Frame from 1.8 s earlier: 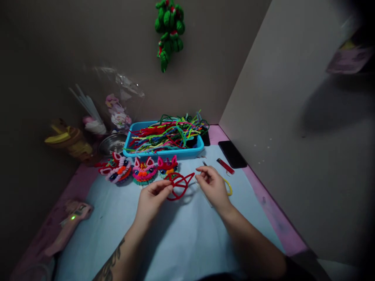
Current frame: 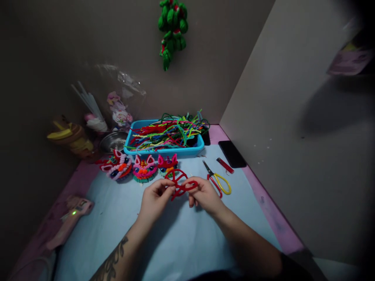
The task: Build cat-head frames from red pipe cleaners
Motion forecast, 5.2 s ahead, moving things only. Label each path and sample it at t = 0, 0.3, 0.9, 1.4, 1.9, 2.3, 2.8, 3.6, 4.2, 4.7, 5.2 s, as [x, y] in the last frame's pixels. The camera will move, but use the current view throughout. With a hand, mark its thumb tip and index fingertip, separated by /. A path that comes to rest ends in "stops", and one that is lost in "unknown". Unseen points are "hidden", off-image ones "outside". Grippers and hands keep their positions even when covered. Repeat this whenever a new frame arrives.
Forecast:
left hand: [175, 187]/[174, 186] [177, 188]/[176, 187] [179, 190]/[173, 177] [181, 195]/[174, 173] [177, 186]/[174, 181] [174, 186]/[173, 182] [173, 185]/[171, 182] [178, 187]/[172, 183] stops
right hand: [185, 187]/[182, 186] [184, 187]/[181, 187] [190, 183]/[191, 182] [184, 194]/[174, 187] [185, 195]/[176, 195] [178, 209]/[171, 213] [184, 207]/[172, 206] [186, 188]/[182, 188] [188, 187]/[184, 187] [187, 185]/[185, 186] [186, 187]/[182, 188]

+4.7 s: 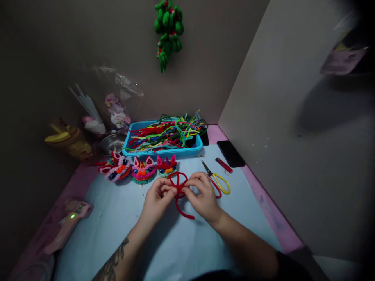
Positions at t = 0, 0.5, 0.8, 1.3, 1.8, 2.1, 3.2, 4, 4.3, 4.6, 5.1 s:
left hand: [177, 188]/[170, 186] [176, 188]/[169, 185] [176, 187]/[169, 185] [178, 189]/[170, 187] [178, 189]/[172, 187] [180, 191]/[173, 187] [180, 195]/[175, 193] [178, 188]/[170, 182] [179, 190]/[170, 183] [181, 192]/[173, 185] [176, 190]/[170, 182]
right hand: [186, 186]/[184, 187] [185, 188]/[181, 189] [182, 189]/[179, 187] [185, 189]/[182, 187] [184, 188]/[180, 190] [187, 190]/[183, 192] [191, 188]/[188, 190] [182, 188]/[182, 185] [184, 185]/[190, 192] [183, 186]/[187, 190] [181, 188]/[185, 192]

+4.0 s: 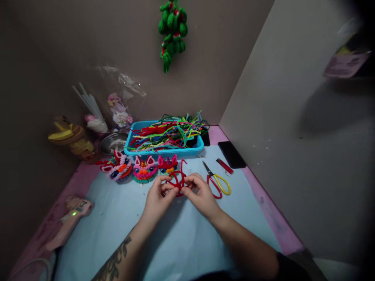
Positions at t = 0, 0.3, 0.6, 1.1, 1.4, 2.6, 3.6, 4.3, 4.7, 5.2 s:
red pipe cleaner frame: [178, 183] [179, 186] [179, 185] [179, 184] [179, 185] [183, 182] [179, 183] [190, 195] [185, 192] [183, 192]
left hand: [180, 188]/[171, 181] [181, 189]/[171, 182] [182, 192]/[174, 184] [178, 190]/[171, 181] [178, 191]/[171, 185] [177, 188]/[172, 179] [180, 188]/[170, 177] [185, 203]/[179, 188] [184, 197]/[176, 186] [182, 195]/[173, 185]
right hand: [183, 188]/[183, 185] [185, 185]/[192, 191] [184, 186]/[188, 190] [182, 188]/[186, 192] [180, 189]/[184, 194] [187, 181]/[189, 188] [185, 184]/[186, 188] [198, 174]/[199, 171] [196, 182]/[193, 178] [193, 188]/[185, 188]

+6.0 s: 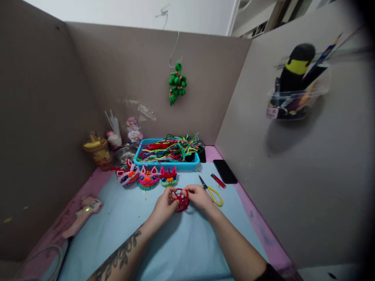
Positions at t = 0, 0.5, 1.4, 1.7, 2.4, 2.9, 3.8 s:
red pipe cleaner frame: [180, 200] [180, 196] [181, 197] [180, 197] [179, 197] [179, 190] [176, 190]
right hand: [183, 192]/[182, 196] [183, 191]/[182, 193] [185, 197]/[186, 196] [183, 199]/[183, 199] [183, 197]/[182, 196] [178, 210]/[173, 204] [171, 222]/[172, 220]

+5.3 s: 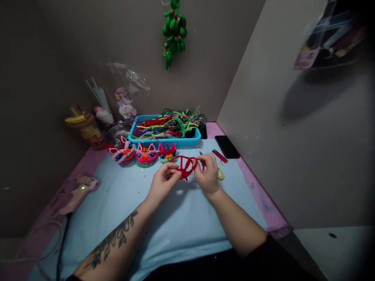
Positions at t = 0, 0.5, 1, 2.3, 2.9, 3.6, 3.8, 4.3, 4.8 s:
red pipe cleaner frame: [185, 168] [187, 175] [178, 164] [175, 164] [173, 168] [177, 168] stops
left hand: [183, 172]/[179, 168] [188, 179]/[183, 176] [176, 168]/[172, 165] [171, 164]/[165, 162] [171, 164]/[164, 163] [177, 167]/[171, 167] stops
right hand: [196, 161]/[195, 160] [197, 167]/[191, 163] [191, 168]/[186, 163] [183, 175]/[175, 170] [171, 197]/[165, 200] [183, 170]/[180, 167] stops

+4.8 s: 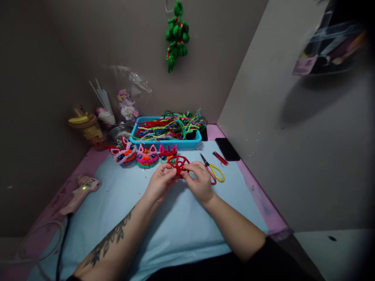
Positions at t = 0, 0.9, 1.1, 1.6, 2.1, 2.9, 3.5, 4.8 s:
red pipe cleaner frame: [179, 167] [180, 169] [180, 168] [176, 165] [163, 161] [179, 168] stops
left hand: [178, 169]/[172, 168] [179, 171]/[172, 169] [179, 172]/[173, 169] [173, 167]/[166, 165] [163, 162]/[155, 160] [178, 171]/[171, 167] [180, 173]/[172, 167] [177, 170]/[168, 165]
right hand: [183, 171]/[182, 169] [185, 170]/[182, 170] [185, 170]/[182, 172] [186, 168]/[184, 169] [198, 194]/[198, 190] [183, 171]/[183, 170] [183, 171]/[183, 173] [181, 173]/[180, 173]

